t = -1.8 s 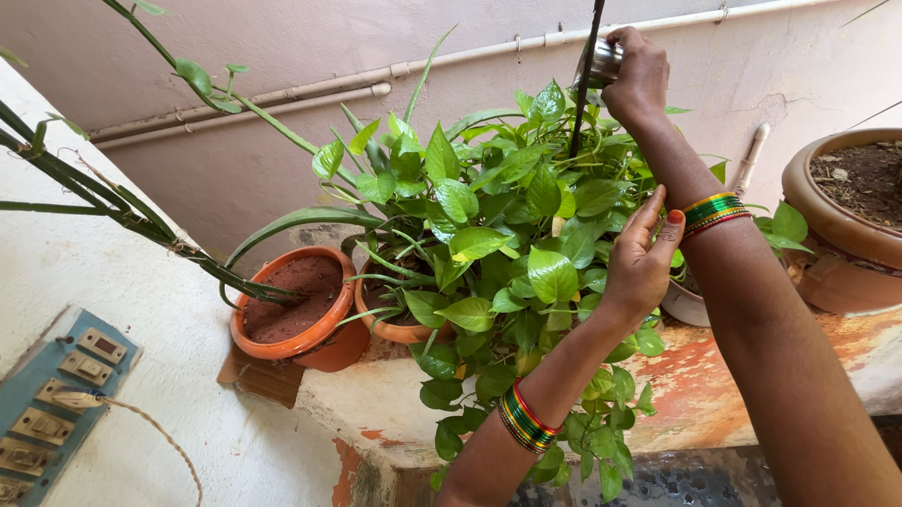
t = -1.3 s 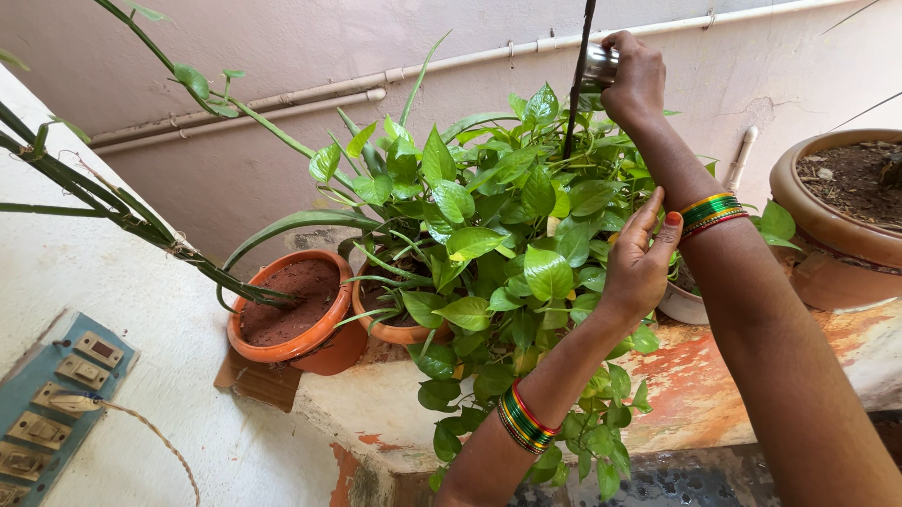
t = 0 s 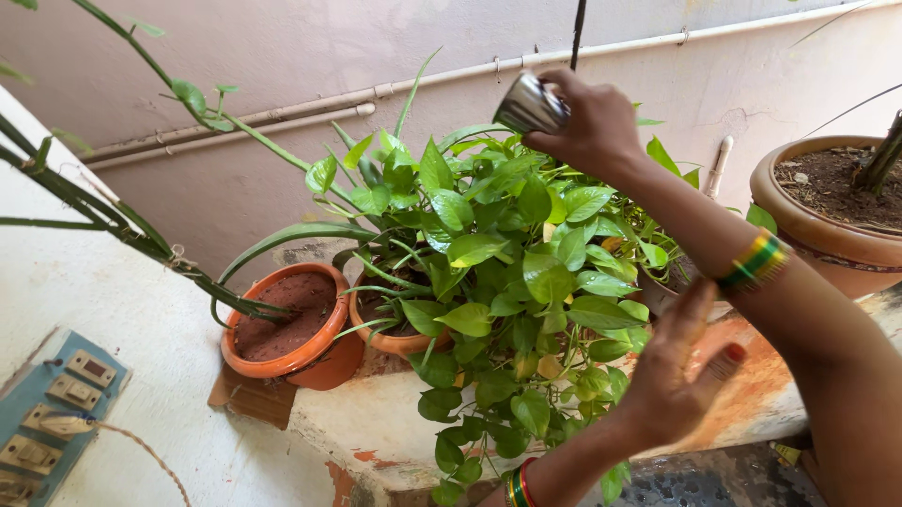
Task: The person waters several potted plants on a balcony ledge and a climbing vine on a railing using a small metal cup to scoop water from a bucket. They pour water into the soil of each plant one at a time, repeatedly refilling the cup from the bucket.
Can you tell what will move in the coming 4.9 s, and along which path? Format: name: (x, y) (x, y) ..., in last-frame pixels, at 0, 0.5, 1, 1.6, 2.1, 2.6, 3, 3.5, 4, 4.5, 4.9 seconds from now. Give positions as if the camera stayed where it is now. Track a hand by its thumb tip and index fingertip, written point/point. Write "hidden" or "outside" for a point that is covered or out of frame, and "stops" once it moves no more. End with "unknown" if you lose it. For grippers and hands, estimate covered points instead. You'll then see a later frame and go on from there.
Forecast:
small steel cup: (530, 107) (516, 88) (511, 93) (488, 92) (512, 89) (515, 80) (518, 123) (612, 346) outside outside outside
left hand: (742, 352)/(712, 276) (646, 334)/(641, 283) (590, 354)/(600, 305) (564, 334)/(574, 292) (597, 336)/(611, 299) (621, 325)/(635, 283) (570, 370)/(584, 331) (555, 393)/(554, 351) outside outside outside
right hand: (530, 139)/(547, 79) (530, 117)/(543, 80) (514, 122)/(535, 86) (498, 118)/(508, 83) (520, 117)/(525, 72) (548, 88)/(537, 64) (499, 159)/(521, 106) (579, 384)/(595, 334) outside outside outside

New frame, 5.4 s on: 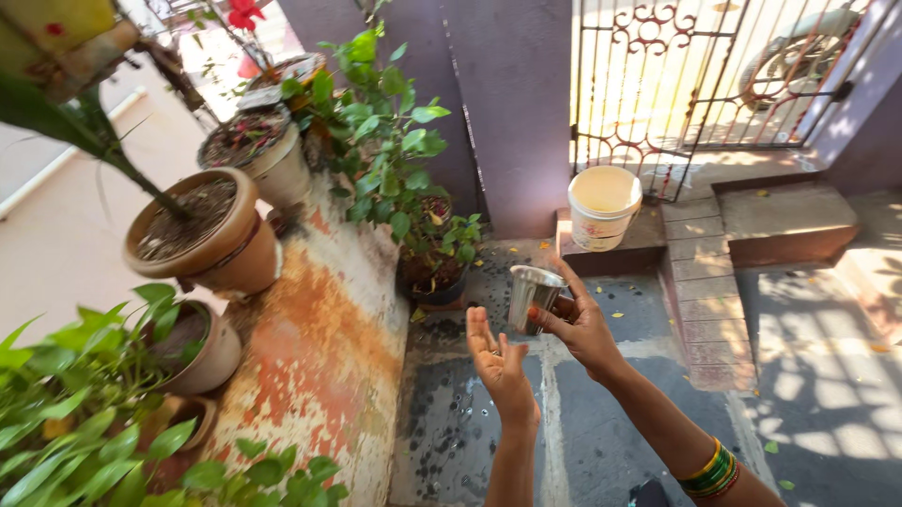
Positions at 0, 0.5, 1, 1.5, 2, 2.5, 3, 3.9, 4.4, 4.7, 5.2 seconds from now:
small steel cup: (537, 300) (675, 225) (687, 151) (657, 139) (646, 138) (619, 179) (621, 168) (626, 148) (632, 76) (645, 39) (635, 33)
left hand: (519, 339)/(474, 305) (684, 247)/(653, 209) (713, 179)/(670, 144) (674, 158)/(643, 143) (656, 145)/(646, 150) (621, 195)/(613, 195) (612, 218)/(606, 211) (619, 186)/(613, 185) (611, 126)/(602, 135) (612, 110)/(604, 117) (602, 135)/(594, 141)
right hand: (534, 315)/(552, 263) (686, 233)/(689, 201) (692, 169)/(687, 153) (654, 151)/(660, 150) (644, 143)/(641, 143) (616, 183)/(619, 183) (602, 218)/(606, 219) (630, 152)/(628, 150) (638, 83)/(638, 79) (652, 47)/(649, 44) (640, 42)/(639, 36)

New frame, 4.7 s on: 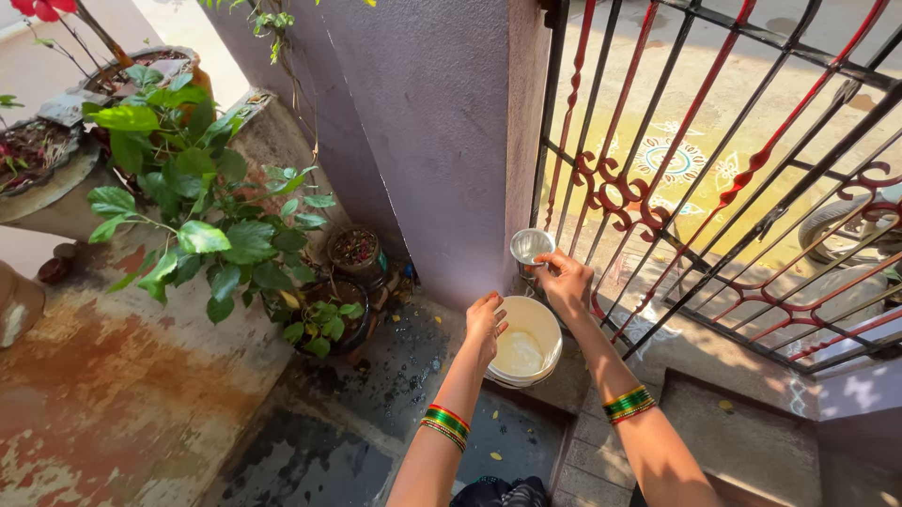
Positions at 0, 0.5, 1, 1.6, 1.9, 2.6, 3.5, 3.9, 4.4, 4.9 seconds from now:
small steel cup: (533, 249) (509, 244) (257, 351) outside outside outside outside outside outside outside
left hand: (495, 297)/(495, 293) (449, 340)/(453, 332) (286, 392)/(313, 376) outside outside outside outside outside outside outside
right hand: (537, 266)/(536, 258) (511, 261)/(515, 250) (276, 369)/(272, 354) outside outside outside outside outside outside outside

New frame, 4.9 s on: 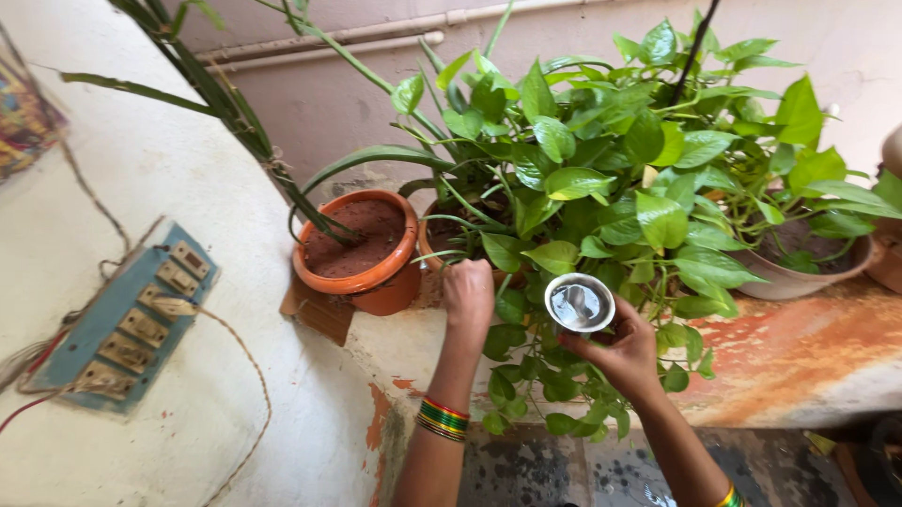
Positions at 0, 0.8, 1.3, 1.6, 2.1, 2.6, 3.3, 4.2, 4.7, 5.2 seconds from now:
small steel cup: (579, 306) (694, 48) (762, 16) (791, 16) (737, 41) (627, 108) (658, 25) (636, 20) (566, 17) (546, 22)
left hand: (474, 277)/(475, 280) (481, 276)/(483, 278) (481, 280)/(482, 282) (479, 280)/(481, 281) (480, 274)/(481, 277) (482, 275)/(484, 276) (488, 280)/(489, 284) (484, 282)/(486, 282) (485, 280)/(487, 280) (493, 285)/(493, 286)
right hand: (567, 339)/(584, 291) (664, 77)/(706, 42) (732, 42)/(790, 19) (758, 41)/(817, 22) (732, 31)/(753, 11) (611, 134)/(628, 82) (632, 48)/(683, 28) (617, 34)/(668, 15) (548, 38)/(581, 14) (529, 47)/(552, 4)

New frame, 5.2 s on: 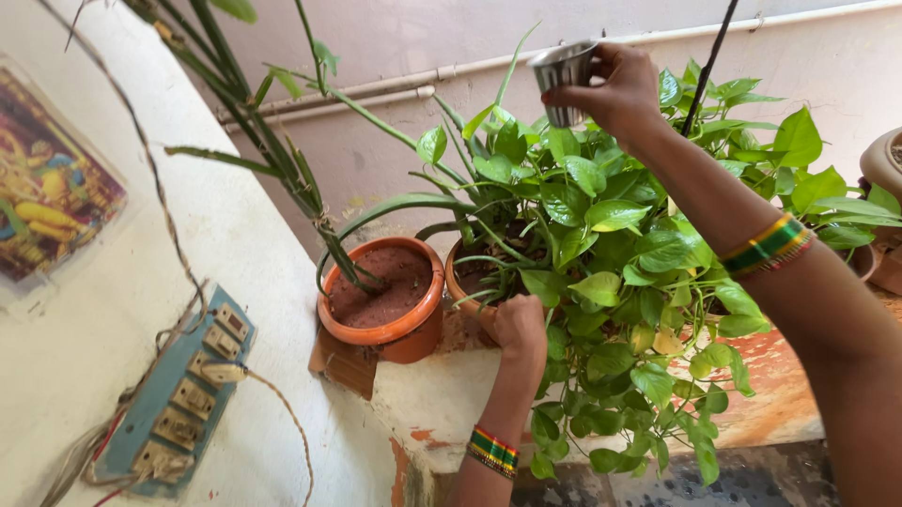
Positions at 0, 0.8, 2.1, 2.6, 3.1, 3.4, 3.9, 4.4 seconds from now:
small steel cup: (565, 82) (504, 119) (562, 233) (722, 348) (805, 399) outside outside outside
left hand: (525, 321)/(524, 323) (528, 318)/(531, 317) (524, 304)/(521, 294) (565, 313)/(561, 272) (819, 442)/(804, 375) outside outside outside
right hand: (553, 103)/(568, 66) (492, 132)/(518, 110) (562, 261)/(561, 205) (709, 381)/(726, 327) (788, 426)/(803, 384) outside outside outside

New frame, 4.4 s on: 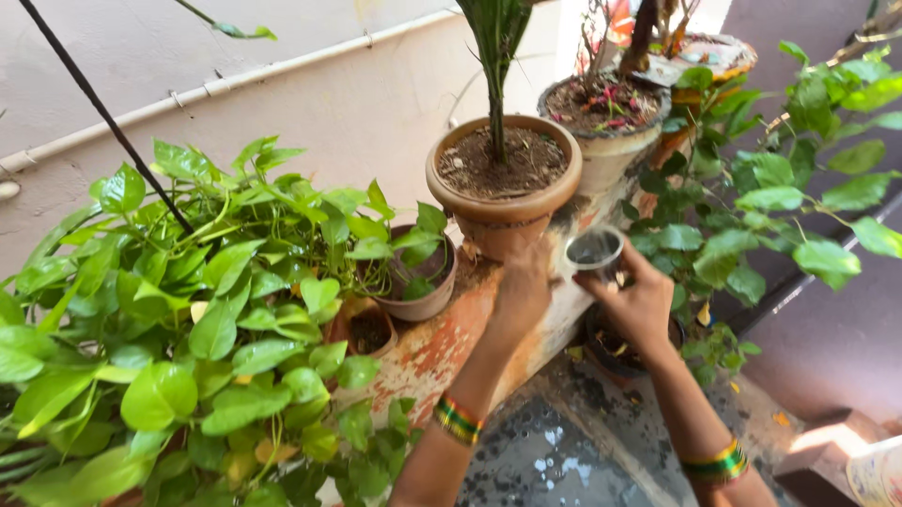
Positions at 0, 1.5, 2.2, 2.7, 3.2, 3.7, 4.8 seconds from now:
small steel cup: (596, 255) (767, 289) (814, 268) (760, 208) (752, 193) (776, 198) outside
left hand: (553, 266)/(547, 227) (748, 327)/(734, 267) (802, 298)/(785, 254) (771, 267)/(750, 226) (797, 261)/(808, 222) (749, 292)/(753, 270) outside
right hand: (578, 277)/(607, 231) (753, 305)/(775, 275) (800, 284)/(821, 254) (746, 215)/(764, 211) (735, 201)/(757, 194) (757, 213)/(791, 188) outside

